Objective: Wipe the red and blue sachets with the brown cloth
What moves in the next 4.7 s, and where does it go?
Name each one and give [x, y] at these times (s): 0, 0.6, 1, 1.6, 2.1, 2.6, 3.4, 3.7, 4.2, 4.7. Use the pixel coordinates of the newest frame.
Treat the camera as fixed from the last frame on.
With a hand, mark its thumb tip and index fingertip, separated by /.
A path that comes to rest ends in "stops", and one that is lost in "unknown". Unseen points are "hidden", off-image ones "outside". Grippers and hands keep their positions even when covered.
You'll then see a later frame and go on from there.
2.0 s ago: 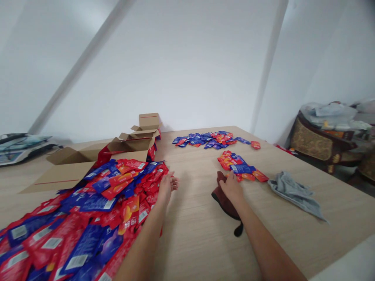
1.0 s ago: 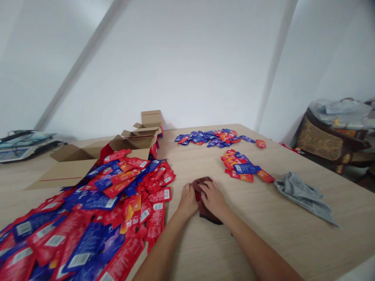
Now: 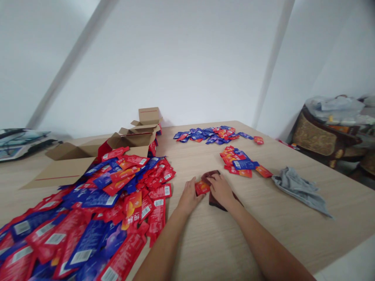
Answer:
brown cloth: [217, 192] [234, 193] [205, 192] [203, 196] [215, 189] [220, 189] [215, 217] [229, 199] [221, 190] [215, 193]
red sachet: [202, 187] [205, 183] [196, 187] [200, 184] [153, 157] hidden hidden hidden hidden hidden
blue sachet: [245, 165] [245, 165] [245, 165] [245, 165] [245, 165] [243, 164] [203, 168] stops
left hand: [202, 195]/[197, 178] [203, 190]/[199, 180] [193, 183]/[194, 185] [190, 186]/[191, 187] [151, 165]/[157, 167] [183, 175]/[183, 177] [193, 181]/[194, 175] [196, 192]/[198, 185] [196, 191]/[201, 189] [196, 189]/[199, 192]
right hand: [213, 184]/[207, 178] [225, 177]/[220, 177] [207, 185]/[200, 176] [204, 189]/[196, 182] [214, 182]/[208, 174] [230, 173]/[234, 167] [203, 204]/[196, 194] [223, 178]/[219, 174] [217, 181]/[212, 173] [213, 185]/[206, 179]

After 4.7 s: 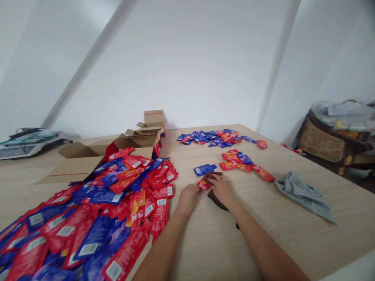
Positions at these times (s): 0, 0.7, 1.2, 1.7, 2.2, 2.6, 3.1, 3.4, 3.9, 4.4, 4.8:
brown cloth: [216, 195] [202, 199] [203, 201] [217, 194] [216, 193] [205, 196] [225, 193] [225, 193] [203, 201] [205, 201] [214, 194]
red sachet: [204, 183] [201, 189] [202, 190] [186, 178] [137, 152] stops
blue sachet: [205, 169] [205, 169] [205, 169] [205, 169] [204, 170] [216, 181] [209, 181] [211, 181] [211, 183] [205, 185] [172, 161]
left hand: [198, 190]/[200, 193] [195, 191]/[196, 193] [194, 194]/[196, 197] [177, 175]/[174, 177] [196, 171]/[195, 166] [204, 201]/[206, 188] [205, 193]/[204, 183] [204, 186]/[205, 180] [197, 184]/[200, 186] [196, 185]/[198, 189] [166, 166]/[168, 171]
right hand: [215, 187]/[208, 181] [203, 195]/[197, 184] [203, 194]/[196, 185] [216, 185]/[212, 177] [217, 183]/[213, 175] [207, 190]/[200, 179] [225, 183]/[221, 176] [225, 181]/[220, 175] [204, 193]/[198, 181] [205, 193]/[200, 180] [214, 187]/[209, 177]

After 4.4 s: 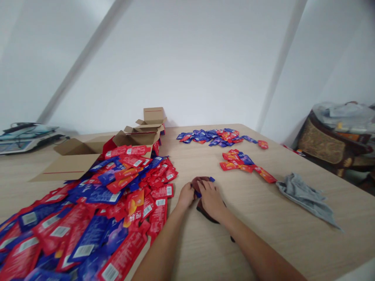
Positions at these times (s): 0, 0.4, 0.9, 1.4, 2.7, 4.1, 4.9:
brown cloth: [204, 201] [213, 195] [219, 195] [215, 219] [213, 201] [210, 208] [217, 198]
blue sachet: [205, 185] [172, 161] [107, 168] [107, 168] [107, 168] [107, 168] hidden
red sachet: [229, 165] [229, 165] [226, 165] [201, 179] [211, 182] [203, 182] [175, 196]
left hand: [195, 186]/[197, 189] [166, 166]/[167, 170] [189, 177]/[193, 181] [189, 186]/[189, 179] [200, 196]/[197, 178] [194, 187]/[195, 195] [178, 172]/[184, 173]
right hand: [205, 193]/[200, 181] [214, 187]/[209, 177] [222, 168]/[224, 163] [193, 201]/[193, 184] [205, 193]/[197, 189] [207, 195]/[198, 187] [216, 174]/[217, 167]

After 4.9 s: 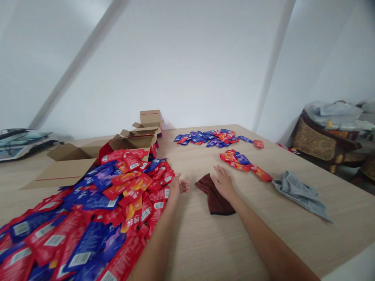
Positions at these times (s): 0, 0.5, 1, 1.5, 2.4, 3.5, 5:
brown cloth: [216, 197] [216, 197] [218, 191] [225, 181] [209, 199] [215, 191] [209, 191]
red sachet: [175, 198] [151, 211] stops
red sachet: [227, 158] [207, 172] [199, 180] [206, 182] [204, 182] hidden hidden
red sachet: hidden hidden hidden hidden hidden [227, 157] [208, 174]
left hand: [177, 174]/[183, 175] [184, 181]/[186, 181] [199, 195]/[200, 186] [203, 198]/[206, 189] [198, 188]/[200, 196] [174, 170]/[178, 173] [202, 195]/[203, 187]
right hand: [214, 175]/[215, 167] [210, 174]/[209, 169] [215, 185]/[209, 174] [219, 178]/[214, 171] [206, 192]/[197, 183] [215, 173]/[216, 165] [205, 185]/[197, 177]

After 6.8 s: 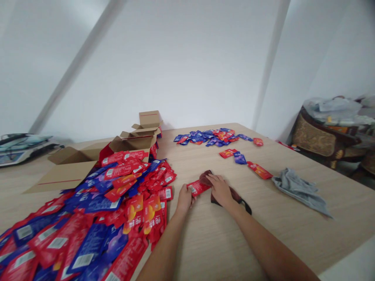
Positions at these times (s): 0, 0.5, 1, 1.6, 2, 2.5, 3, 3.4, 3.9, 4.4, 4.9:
brown cloth: [221, 191] [222, 190] [220, 193] [222, 194] [222, 194] [206, 206] [216, 187] [229, 185] [223, 187] [220, 186] [222, 185]
red sachet: [260, 170] [260, 170] [260, 170] [260, 170] [222, 174] [204, 183] [204, 183] [206, 183] [205, 181] [198, 187] [195, 184]
left hand: [192, 185]/[193, 189] [190, 187]/[192, 185] [195, 195]/[203, 194] [152, 170]/[155, 171] [186, 179]/[185, 180] [194, 190]/[197, 181] [198, 192]/[201, 186] [198, 194]/[200, 184] [201, 189]/[199, 185] [189, 186]/[193, 192] [186, 183]/[188, 189]
right hand: [214, 187]/[206, 177] [220, 181]/[212, 172] [213, 190]/[206, 182] [230, 169]/[235, 162] [218, 178]/[218, 173] [209, 207]/[200, 195] [211, 189]/[202, 180] [223, 184]/[216, 175] [219, 179]/[214, 169] [213, 190]/[205, 181] [215, 187]/[208, 178]

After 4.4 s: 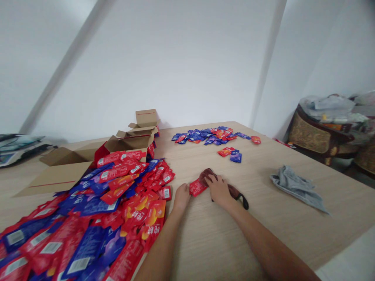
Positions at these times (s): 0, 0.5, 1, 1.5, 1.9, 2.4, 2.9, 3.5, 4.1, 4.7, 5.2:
brown cloth: [219, 185] [221, 184] [220, 186] [211, 195] [209, 207] [225, 194] [222, 185] [233, 180] [228, 188] [224, 185] [221, 188]
red sachet: [197, 187] [194, 184] [89, 196] hidden hidden hidden hidden hidden hidden hidden hidden
blue sachet: [236, 156] [236, 156] [236, 156] [203, 167] [190, 182] [192, 176] [207, 180] [210, 180] [205, 185] [200, 181] [198, 187]
left hand: [188, 186]/[192, 191] [185, 182]/[187, 189] [164, 171]/[170, 170] [183, 181]/[184, 179] [190, 188]/[192, 180] [189, 188]/[188, 178] [204, 196]/[209, 189] [204, 196]/[207, 187] [199, 188]/[199, 187] [193, 184]/[196, 187] [190, 187]/[193, 191]
right hand: [212, 189]/[204, 180] [214, 186]/[207, 178] [224, 166]/[226, 159] [200, 175]/[200, 176] [201, 208]/[194, 195] [218, 193]/[209, 183] [217, 186]/[208, 178] [226, 180]/[218, 172] [221, 178]/[215, 169] [218, 179]/[213, 168] [212, 188]/[204, 179]

